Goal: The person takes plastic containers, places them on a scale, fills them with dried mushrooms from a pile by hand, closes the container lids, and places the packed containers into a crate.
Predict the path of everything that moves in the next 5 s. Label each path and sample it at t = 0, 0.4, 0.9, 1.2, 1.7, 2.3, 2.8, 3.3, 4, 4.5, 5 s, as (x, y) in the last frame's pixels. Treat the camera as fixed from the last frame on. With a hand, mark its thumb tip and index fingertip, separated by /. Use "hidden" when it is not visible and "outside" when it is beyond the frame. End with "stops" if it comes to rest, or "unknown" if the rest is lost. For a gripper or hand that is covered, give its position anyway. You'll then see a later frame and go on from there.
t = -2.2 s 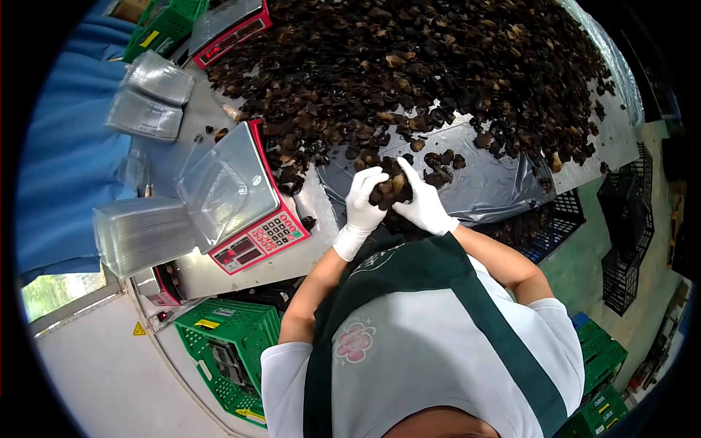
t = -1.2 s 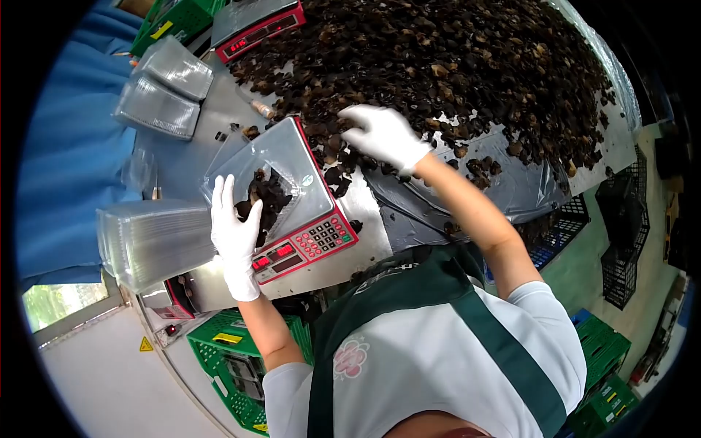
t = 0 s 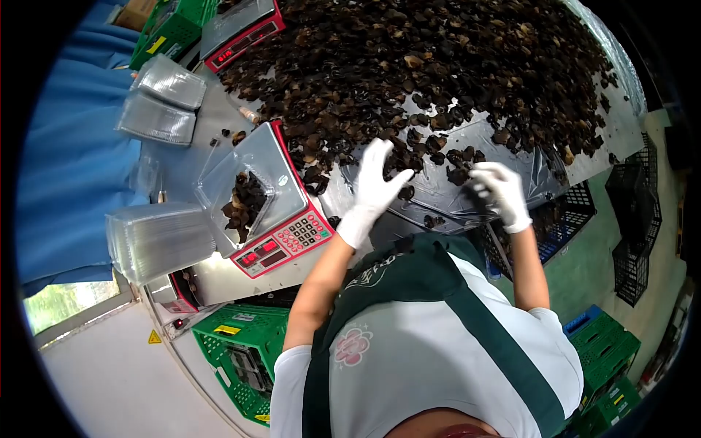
handful of dried mushrooms: hidden hidden (362, 170) (360, 169) (389, 157) (366, 166) (343, 179) (241, 193) (240, 202) stops
left hand: (410, 177)/(389, 144) (419, 171)/(412, 145) (353, 157)/(354, 150) (350, 160)/(355, 143) (398, 154)/(401, 144) (344, 149)/(364, 142) (315, 164)/(331, 153) (245, 202)/(231, 187) (182, 223)/(181, 217) (194, 192)/(192, 187) (193, 199)/(193, 192)
right hand: (479, 175)/(475, 169) (509, 175)/(516, 162) (459, 158)/(459, 151) (434, 155)/(438, 137) (447, 143)/(452, 135) (371, 163)/(370, 140) (355, 170)/(350, 135) (372, 175)/(367, 152) (344, 179)/(341, 161) (355, 186)/(355, 169) (367, 162)/(369, 153)

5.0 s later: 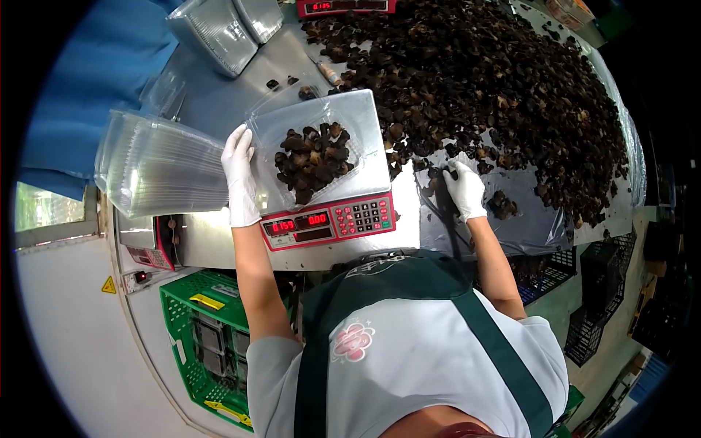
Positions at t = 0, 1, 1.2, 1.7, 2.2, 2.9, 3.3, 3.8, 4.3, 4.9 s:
left hand: (246, 132)/(245, 125) (247, 129)/(246, 122) (245, 132)/(243, 125) (246, 131)/(244, 125) (237, 134)/(236, 128) (233, 136)/(231, 131) (234, 137)/(234, 130) (239, 127)/(240, 121) (233, 133)/(233, 127) (243, 125)/(240, 120)
right hand: (446, 171)/(450, 164) (418, 144)/(416, 131) (424, 134)/(424, 132) (356, 127)/(350, 111) (442, 123)/(447, 118) (381, 114)/(372, 115) (431, 157)/(433, 161) (553, 237)/(562, 233) (457, 124)/(458, 113) (347, 112)/(344, 108)

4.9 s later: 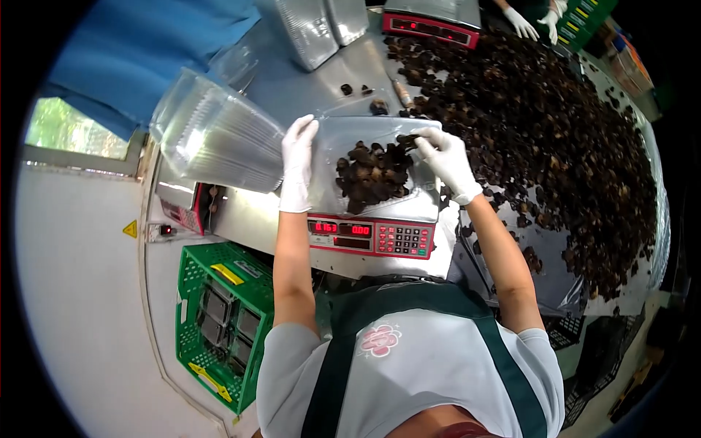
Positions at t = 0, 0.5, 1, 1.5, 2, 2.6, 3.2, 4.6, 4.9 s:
left hand: (316, 124)/(313, 117) (314, 121)/(313, 116) (317, 120)/(316, 115) (296, 129)/(296, 122) (298, 129)/(296, 122) (306, 130)/(305, 123) (304, 123)/(303, 116) (302, 160)/(302, 141) (306, 153)/(302, 137)
right hand: (418, 141)/(415, 136) (442, 152)/(441, 145) (386, 149)/(385, 140) (582, 292)/(586, 293) (552, 231)/(558, 226) (488, 173)/(486, 172) (474, 166)/(474, 154) (456, 169)/(457, 160) (454, 153)/(447, 159)

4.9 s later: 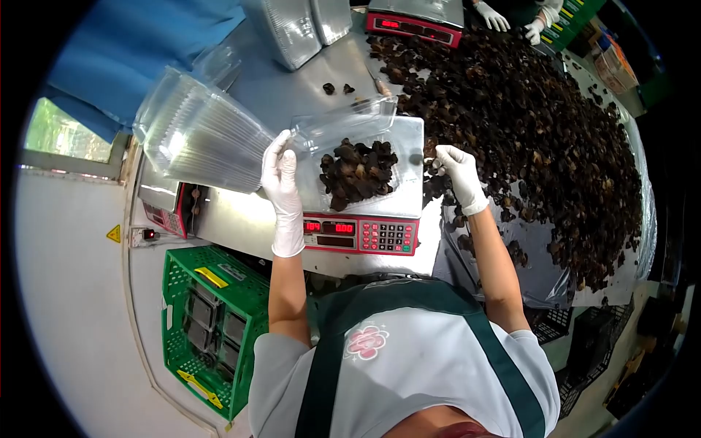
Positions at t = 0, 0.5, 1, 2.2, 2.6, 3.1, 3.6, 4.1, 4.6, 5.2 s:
clear plastic clamshell container: (353, 163) (358, 169) (359, 174) (361, 178) (371, 243) (350, 262) (327, 286) (300, 284) (205, 324) hidden
left hand: (289, 150)/(285, 134) (320, 206)/(312, 195) (313, 204)/(308, 189) (322, 213)/(319, 205) (315, 232)/(307, 225) (293, 256)/(285, 257) (273, 285)/(257, 288) (263, 337)/(257, 297) (191, 339)/(198, 331) (151, 251)/(144, 247)
right hand: (437, 148)/(430, 154) (417, 161)/(416, 152) (404, 182)/(403, 187) (402, 204)/(405, 202) (412, 210)/(418, 215) (394, 235)/(396, 241) (357, 260)/(353, 270) (322, 307)/(314, 290) (312, 299)/(310, 297) (339, 291)/(342, 287)

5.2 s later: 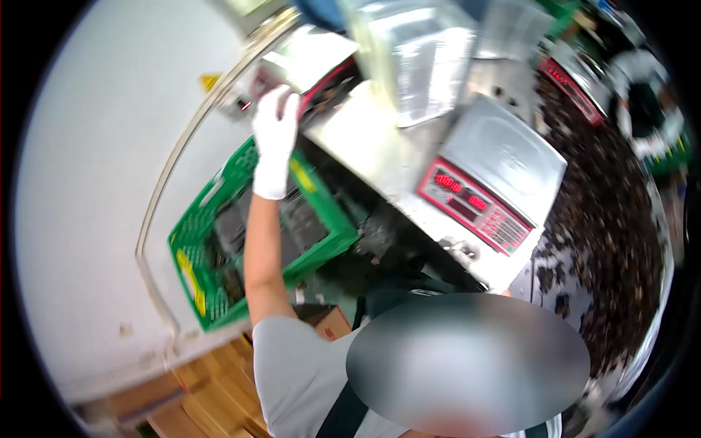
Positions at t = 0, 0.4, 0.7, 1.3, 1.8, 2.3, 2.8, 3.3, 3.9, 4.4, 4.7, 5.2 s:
clear plastic clamshell container: hidden (399, 16) (392, 11) outside (506, 154) stops
left hand: (293, 99)/(284, 91) (446, 39)/(445, 19) (429, 26)/(419, 20) (495, 41)/(495, 36) (519, 217)/(530, 190) (549, 314)/(573, 296) (603, 260)/(617, 248) (591, 295)/(607, 282) (590, 305)/(609, 287) (594, 254)/(597, 248) (615, 261)/(626, 245) (568, 299)/(580, 292)
right hand: (452, 254)/(452, 253) (487, 265)/(485, 264) (517, 293)/(514, 291) (551, 303)/(546, 301) (566, 318)/(571, 316) (553, 310)/(576, 302) (604, 272)/(618, 273) (628, 352)/(627, 359) (639, 295)/(636, 292) (646, 290)/(646, 287) (624, 297)/(625, 302) (574, 302)/(580, 299)

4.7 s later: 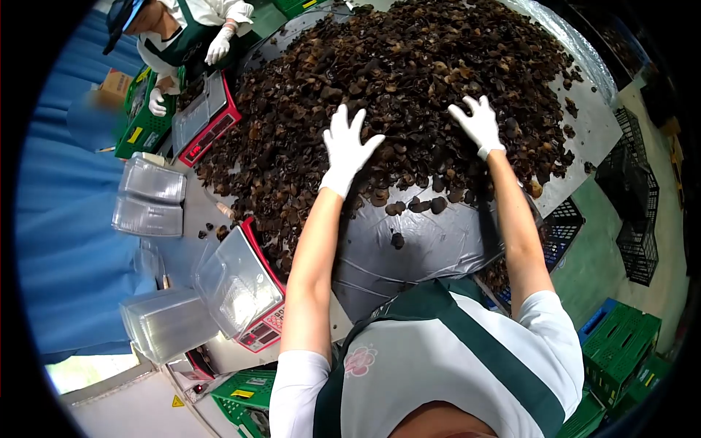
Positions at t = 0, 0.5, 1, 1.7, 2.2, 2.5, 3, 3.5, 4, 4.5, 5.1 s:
left hand: (379, 137)/(360, 111) (399, 239)/(399, 216) (361, 193)/(351, 176) (379, 267)/(376, 252) (390, 242)/(373, 210) (381, 253)/(377, 235) (366, 272)/(347, 252) (390, 293)/(368, 260) (363, 226)/(352, 211) (353, 244)/(332, 228) (385, 290)/(358, 258)
right hand: (451, 110)/(466, 98) (405, 236)/(404, 223) (403, 131)/(404, 110) (411, 264)/(403, 251) (402, 207)/(399, 184) (424, 249)/(424, 235) (447, 266)/(440, 253) (456, 245)/(463, 232) (415, 214)/(422, 204) (400, 214)/(405, 188) (448, 267)/(448, 226)

